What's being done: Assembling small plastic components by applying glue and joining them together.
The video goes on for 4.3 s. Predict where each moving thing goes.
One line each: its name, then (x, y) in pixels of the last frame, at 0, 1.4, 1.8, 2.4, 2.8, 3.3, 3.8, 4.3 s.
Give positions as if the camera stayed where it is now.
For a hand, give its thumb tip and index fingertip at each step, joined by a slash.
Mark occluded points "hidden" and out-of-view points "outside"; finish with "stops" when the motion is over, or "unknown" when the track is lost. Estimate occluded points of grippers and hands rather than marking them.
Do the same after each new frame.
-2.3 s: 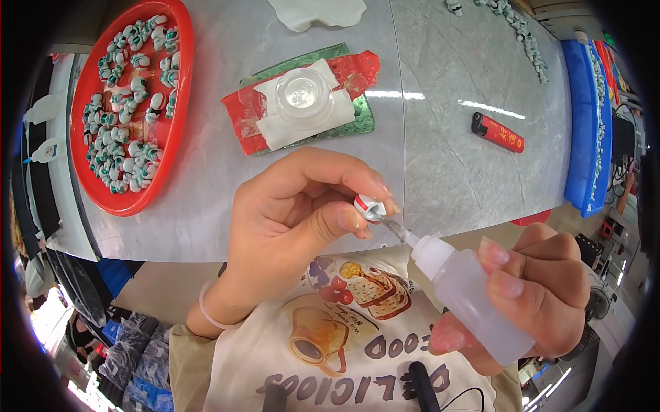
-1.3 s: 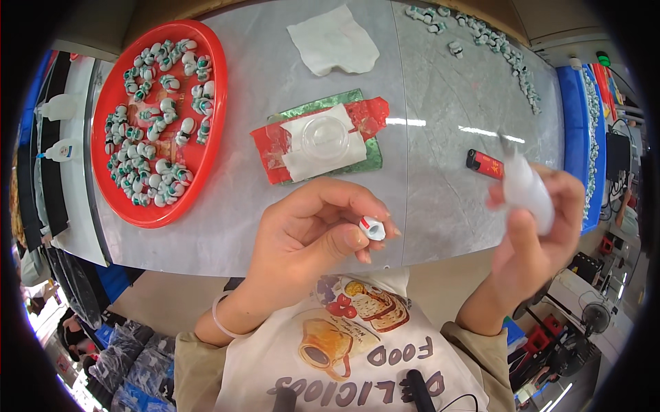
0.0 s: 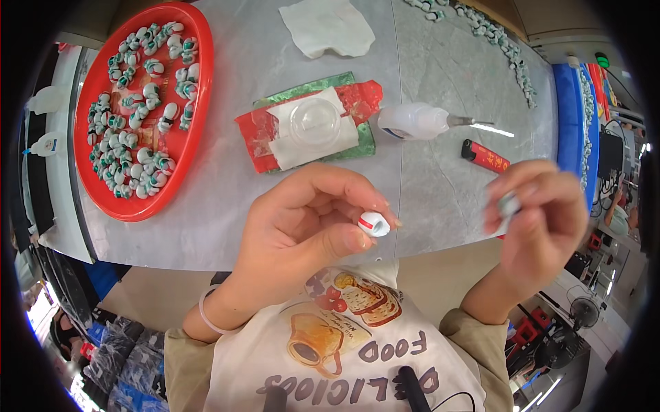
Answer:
translucent glue bottle with needle tip: (416, 122) (416, 122) (416, 122) (416, 122) (416, 122) (416, 122) (415, 128) (506, 213)
white plastic shell with red stripe: (373, 224) (377, 240) (371, 230) hidden hidden hidden hidden hidden
small black and white plastic insert: (508, 205) (378, 236) (365, 238) hidden hidden hidden hidden hidden
white plastic shell with red stripe: hidden hidden hidden hidden hidden hidden (271, 223) (350, 217)
left hand: (367, 242)/(374, 204) (381, 253)/(368, 231) (375, 256)/(376, 215) (128, 131)/(139, 99) outside outside (274, 236)/(280, 192) (345, 234)/(360, 203)
right hand: (522, 213)/(523, 179) (377, 261)/(414, 252) (377, 261)/(397, 246) (414, 262)/(418, 225) (442, 216)/(450, 200) (485, 170)/(484, 161) (417, 160)/(420, 112) (503, 242)/(489, 174)

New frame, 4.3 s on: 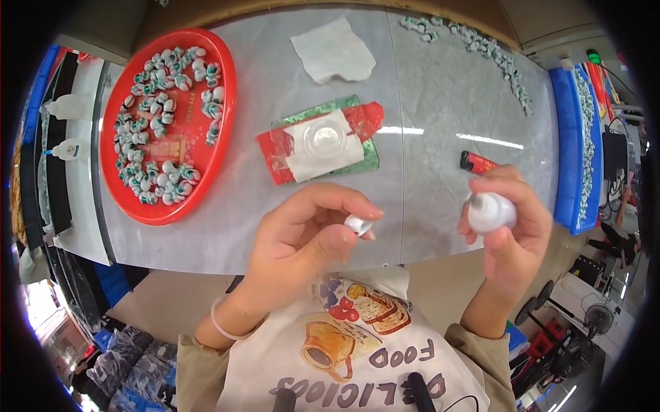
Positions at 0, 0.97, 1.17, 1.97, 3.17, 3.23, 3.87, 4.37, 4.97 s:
translucent glue bottle with needle tip: (491, 212) (462, 287) (459, 289) (455, 298) (495, 285) (522, 254) (415, 146) stops
white plastic shell with red stripe: (358, 225) (371, 234) (371, 234) (370, 233) (372, 233) (372, 230) (364, 233) (363, 230) (370, 229)
small black and white plastic insert: hidden hidden hidden hidden hidden hidden hidden (473, 88) (417, 239)
left hand: (353, 239)/(367, 212) (369, 235)/(372, 219) unknown
right hand: (495, 241)/(482, 183) (411, 350)/(472, 257) (415, 355)/(468, 264) (411, 351)/(463, 278) (465, 335)/(529, 262) (499, 296)/(555, 233) (468, 93)/(458, 67) (483, 92)/(478, 83) (421, 252)/(436, 227)

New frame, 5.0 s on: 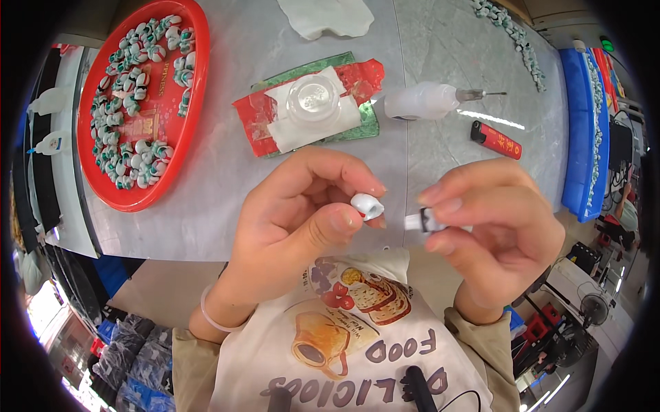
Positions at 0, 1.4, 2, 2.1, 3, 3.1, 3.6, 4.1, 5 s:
white plastic shell with red stripe: (367, 207) (373, 229) (373, 225) (371, 217) (133, 171) (120, 147) hidden hidden hidden
small black and white plastic insert: (426, 220) (393, 234) (392, 230) (391, 223) (125, 178) (112, 157) hidden hidden hidden
left hand: (358, 219)/(367, 184) (379, 235)/(363, 216) (378, 238)/(364, 212) (377, 237)/(363, 206) (136, 177)/(131, 147) (125, 159)/(118, 133) (127, 113)/(116, 89) (160, 100)/(139, 50) unknown
right hand: (430, 236)/(450, 206) (390, 244)/(419, 243) (391, 235)/(418, 240) (390, 232)/(416, 235) (423, 210)/(443, 198) (425, 205)/(443, 195) (426, 199)/(438, 191) (417, 200)/(432, 191) (435, 180)/(450, 166)

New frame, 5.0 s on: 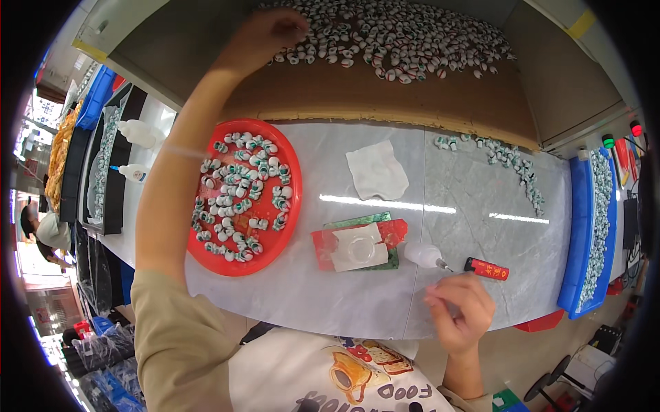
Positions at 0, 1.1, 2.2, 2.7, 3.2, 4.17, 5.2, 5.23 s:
translucent glue bottle with needle tip: (424, 253) (458, 325) (421, 367) (412, 365) (406, 366) (432, 363) (429, 252) (429, 252)
left hand: (305, 35)/(304, 30) (368, 323)/(373, 305) (384, 326)/(376, 305) (386, 327)/(374, 302) (384, 325)/(375, 300) (373, 320)/(371, 297) (377, 325)/(371, 301) (378, 325)/(372, 301)
right hand: (430, 298)/(439, 291) (455, 342)/(482, 297) (396, 393)/(428, 355) (388, 391)/(422, 354) (383, 389)/(419, 362) (403, 395)/(448, 351) (521, 182)/(523, 169) (521, 184)/(523, 171)

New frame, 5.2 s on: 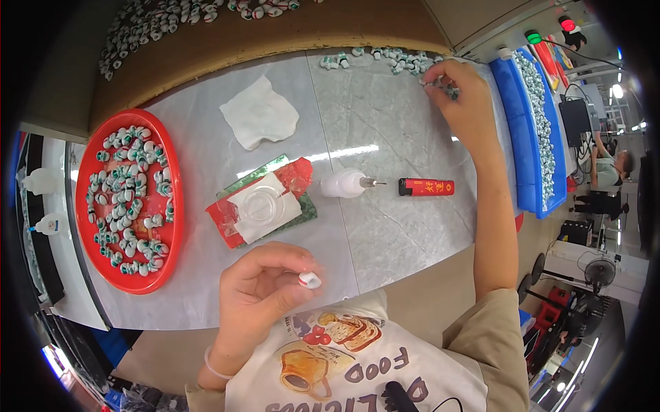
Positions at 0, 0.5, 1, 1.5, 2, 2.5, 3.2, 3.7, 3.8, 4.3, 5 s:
white plastic shell with red stripe: (309, 280) (298, 284) (312, 289) (318, 296) (321, 301) (321, 298) (329, 327) (126, 224) hidden hidden hidden
small black and white plastic insert: (426, 82) (445, 190) (350, 295) (338, 296) (336, 302) (335, 298) (328, 339) (126, 234) hidden hidden hidden
left hand: (315, 293)/(299, 266) (303, 294)/(293, 267) (315, 304)/(303, 275) (326, 315)/(307, 282) (333, 319)/(306, 297) (328, 300)/(306, 301) (330, 364)/(335, 318) (137, 238)/(126, 212) (127, 233)/(112, 207) (136, 216)/(116, 171) outside
right hand: (439, 89)/(437, 75) (469, 177)/(450, 176) (358, 305)/(359, 285) (344, 300)/(354, 296) (348, 303)/(352, 306) (345, 301)/(352, 303) (344, 366)/(361, 305) (353, 317)/(373, 265) (355, 302)/(376, 259) (361, 268)/(377, 255) (367, 256)/(379, 249)

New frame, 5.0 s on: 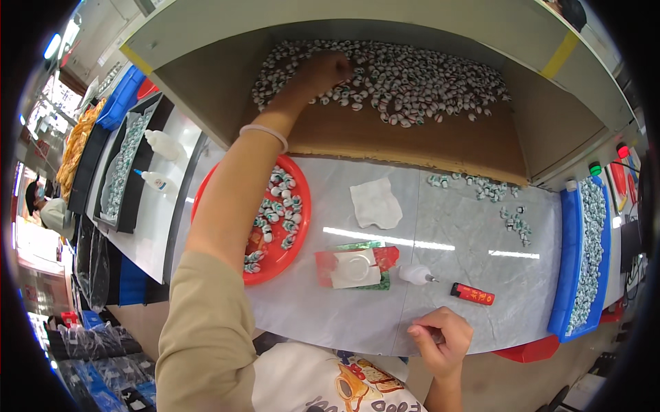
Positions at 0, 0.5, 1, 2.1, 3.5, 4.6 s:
translucent glue bottle with needle tip: (416, 274) (416, 274) (434, 302) (422, 354) (400, 376) (404, 372)
white plastic shell with red stripe: hidden (324, 113) (356, 322) (375, 328) (373, 326) (369, 324)
left hand: (353, 74)/(349, 69) (333, 119)/(336, 114) (359, 332)/(365, 321) (367, 336)/(376, 317) (378, 333)/(373, 317) (376, 331)/(371, 314)
right hand: (412, 326)/(423, 324) (440, 294)/(455, 282) (427, 312)/(440, 282) (408, 391)/(443, 341) (372, 407)/(414, 372) (376, 410)/(424, 364)

